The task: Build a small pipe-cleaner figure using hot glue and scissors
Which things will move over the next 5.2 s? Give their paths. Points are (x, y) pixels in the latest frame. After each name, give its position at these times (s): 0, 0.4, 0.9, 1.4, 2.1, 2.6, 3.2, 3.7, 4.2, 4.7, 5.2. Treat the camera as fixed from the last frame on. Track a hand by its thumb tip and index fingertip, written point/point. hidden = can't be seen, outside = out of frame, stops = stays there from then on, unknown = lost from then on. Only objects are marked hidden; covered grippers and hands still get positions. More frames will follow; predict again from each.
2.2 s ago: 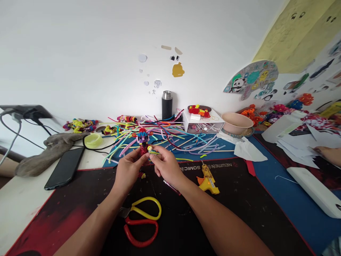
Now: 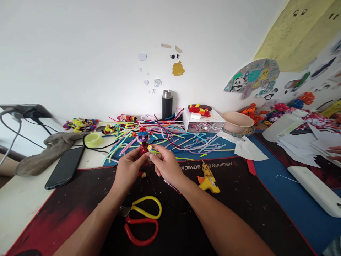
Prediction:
red and blue pipe-cleaner figure: (144, 142) (144, 142) (143, 141) (141, 140) (141, 141) (137, 140) (138, 141) stops
left hand: (152, 153)/(149, 150) (152, 153)/(149, 150) (152, 152)/(148, 147) (150, 150)/(145, 147) (150, 150)/(145, 147) (147, 148)/(141, 146) (149, 150)/(143, 147) stops
right hand: (147, 153)/(145, 148) (148, 153)/(145, 148) (148, 155)/(145, 145) (148, 155)/(144, 144) (147, 156)/(144, 145) (146, 158)/(141, 148) (144, 160)/(141, 145) stops

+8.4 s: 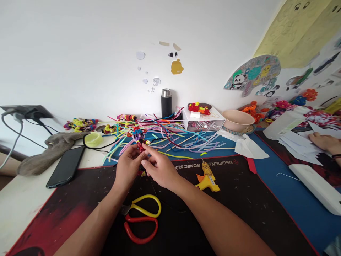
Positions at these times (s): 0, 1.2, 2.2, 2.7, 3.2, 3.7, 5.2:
red and blue pipe-cleaner figure: (139, 140) (139, 140) (136, 140) (110, 135) (115, 151) (116, 159) hidden
small red and yellow pipe-cleaner piece: (141, 174) (141, 174) (141, 174) (141, 174) (140, 173) (142, 174) (144, 147)
left hand: (151, 150)/(144, 147) (150, 150)/(143, 146) (147, 148)/(141, 145) (122, 142)/(119, 143) (123, 160)/(121, 158) (120, 169)/(117, 165) (150, 148)/(147, 148)
right hand: (142, 162)/(139, 144) (143, 160)/(140, 145) (144, 157)/(141, 147) (143, 159)/(140, 162) (140, 175)/(141, 170) (144, 177)/(143, 171) (147, 150)/(149, 153)

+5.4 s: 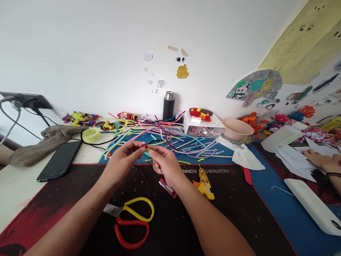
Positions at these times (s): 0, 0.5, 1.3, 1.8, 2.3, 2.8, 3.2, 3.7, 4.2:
small red and yellow pipe-cleaner piece: (145, 147) (148, 149) (151, 153) (148, 152) (148, 153) (191, 185) (196, 188) (199, 200) (147, 150)
yellow hot glue gun: (204, 185) (204, 185) (204, 185) (204, 185) (204, 185) (204, 185) (204, 185) (209, 189) (181, 169)
left hand: (149, 147)/(145, 146) (150, 150)/(148, 149) (153, 156)/(150, 151) (151, 154)/(148, 151) (153, 154)/(147, 152) (193, 186)/(189, 185) (199, 191)/(196, 190) (200, 201)/(198, 200) (153, 151)/(147, 150)
right hand: (148, 149)/(147, 150) (151, 146)/(151, 149) (152, 145)/(154, 150) (153, 146)/(152, 149) (159, 186)/(159, 200) (209, 200)/(197, 201) (207, 190)/(196, 198) (206, 191)/(200, 210) (175, 178)/(169, 184)

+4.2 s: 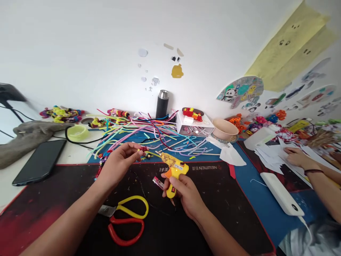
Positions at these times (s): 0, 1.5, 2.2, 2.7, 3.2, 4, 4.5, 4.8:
small red and yellow pipe-cleaner piece: (142, 150) (136, 147) stops
yellow hot glue gun: (175, 167) (164, 153) stops
left hand: (148, 151)/(142, 150) (140, 149)/(134, 146) stops
right hand: (169, 176)/(163, 182) (159, 151)/(154, 167) (159, 152)/(156, 169) (158, 153)/(156, 170) (158, 153)/(157, 171) stops

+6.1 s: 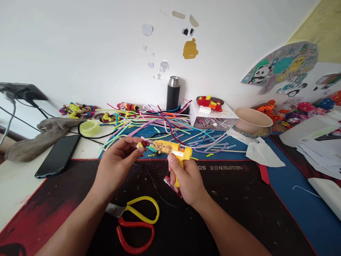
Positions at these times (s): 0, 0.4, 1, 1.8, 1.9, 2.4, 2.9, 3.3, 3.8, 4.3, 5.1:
small red and yellow pipe-cleaner piece: (143, 144) (143, 144) (141, 143) (141, 142) (141, 142) (144, 144) (143, 144) (139, 142) (99, 126) (32, 124) (113, 138)
yellow hot glue gun: (177, 151) (177, 151) (177, 151) (175, 152) (176, 152) (177, 152) (177, 152) (177, 151) (173, 152) (218, 168) (210, 181)
left hand: (149, 147)/(143, 142) (148, 146)/(141, 142) (145, 145)/(140, 141) (145, 145)/(140, 139) (146, 145)/(140, 140) (148, 148)/(143, 142) (148, 147)/(142, 141) (145, 145)/(138, 139) (106, 126)/(101, 128) (56, 127)/(36, 129) (120, 144)/(113, 135)
right hand: (168, 151)/(170, 174) (169, 150)/(170, 173) (168, 152)/(170, 175) (167, 154)/(170, 179) (167, 153)/(170, 179) (168, 153)/(170, 176) (167, 152)/(169, 176) (168, 152)/(168, 173) (168, 153)/(158, 166) (218, 164)/(201, 168) (212, 174)/(196, 181)

